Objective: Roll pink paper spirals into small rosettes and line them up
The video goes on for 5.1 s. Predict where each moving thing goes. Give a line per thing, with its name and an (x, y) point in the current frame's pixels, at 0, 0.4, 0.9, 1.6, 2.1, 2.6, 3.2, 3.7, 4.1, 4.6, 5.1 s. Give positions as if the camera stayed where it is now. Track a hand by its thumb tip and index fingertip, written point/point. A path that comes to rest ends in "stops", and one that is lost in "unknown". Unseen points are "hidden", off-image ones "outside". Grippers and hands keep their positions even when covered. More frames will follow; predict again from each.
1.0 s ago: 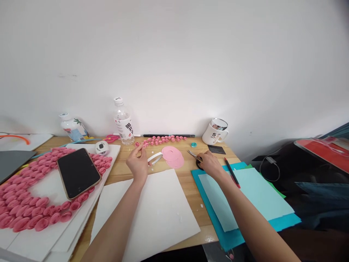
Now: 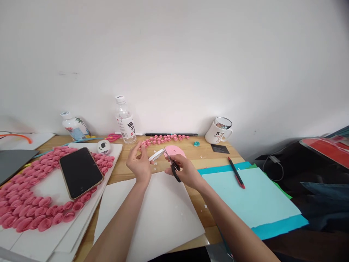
black-handled scissors: (173, 166) (172, 165) (181, 161) (204, 171) (205, 165) stops
roll of thin white tape: (156, 155) (157, 156) (162, 158) (158, 161) hidden hidden (152, 161) stops
small pink paper rosette: hidden hidden hidden hidden (165, 154) (166, 155) (170, 157) (172, 160) (172, 161) (171, 157) (172, 158)
left hand: (148, 145)/(146, 140) (151, 145)/(149, 141) (159, 148)/(160, 142) (162, 156)/(165, 153) (171, 153)/(171, 150) (172, 154)/(172, 153) (177, 157)/(176, 155) (178, 160)/(179, 157) (178, 160)/(179, 158) (177, 157)/(177, 155) (178, 156)/(179, 155)
right hand: (171, 170)/(170, 160) (170, 168)/(169, 163) (183, 163)/(180, 161) (208, 168)/(202, 165) (199, 161)/(200, 164) (199, 159)/(199, 163) (190, 155)/(192, 158) (181, 159)/(181, 163) (179, 161)/(181, 163) (179, 157)/(181, 158) (180, 157)/(178, 158)

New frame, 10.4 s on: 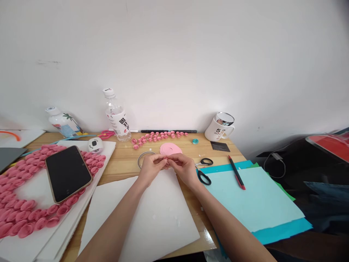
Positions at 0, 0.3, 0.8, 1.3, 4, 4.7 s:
pink paper spiral: (170, 149) (170, 149) (170, 149) (170, 149) (163, 153) (168, 168)
right hand: (174, 160)/(171, 158) (173, 159)/(172, 158) (174, 158)/(173, 158) (175, 157)/(174, 157) (176, 155)/(177, 149) (177, 154)/(175, 158)

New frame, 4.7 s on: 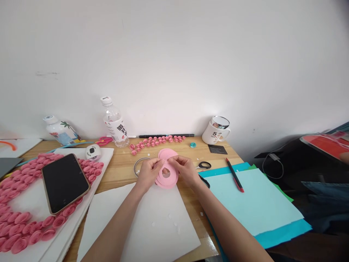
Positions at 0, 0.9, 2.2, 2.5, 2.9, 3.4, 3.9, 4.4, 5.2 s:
pink paper spiral: (166, 174) (167, 181) (163, 183) stops
left hand: (170, 160)/(170, 168) (172, 160)/(172, 169) (170, 161)/(158, 169) (169, 162)/(158, 169) (169, 162)/(158, 170) (169, 162)/(159, 169) (170, 162)/(161, 171) (171, 161)/(163, 172) (174, 163)/(171, 171)

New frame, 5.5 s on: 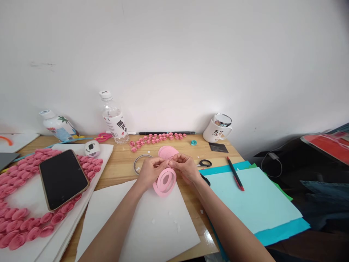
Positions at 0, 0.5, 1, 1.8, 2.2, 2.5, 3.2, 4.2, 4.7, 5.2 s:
pink paper spiral: (165, 182) (165, 183) (165, 180) (166, 178) (167, 177) (167, 177) (164, 171) (165, 175) stops
left hand: (174, 161)/(173, 168) (176, 162)/(172, 170) (173, 161)/(173, 167) (174, 161)/(173, 166) (173, 160)/(171, 166) (172, 160)/(171, 163) (168, 165)/(168, 165) (172, 159)/(171, 165) stops

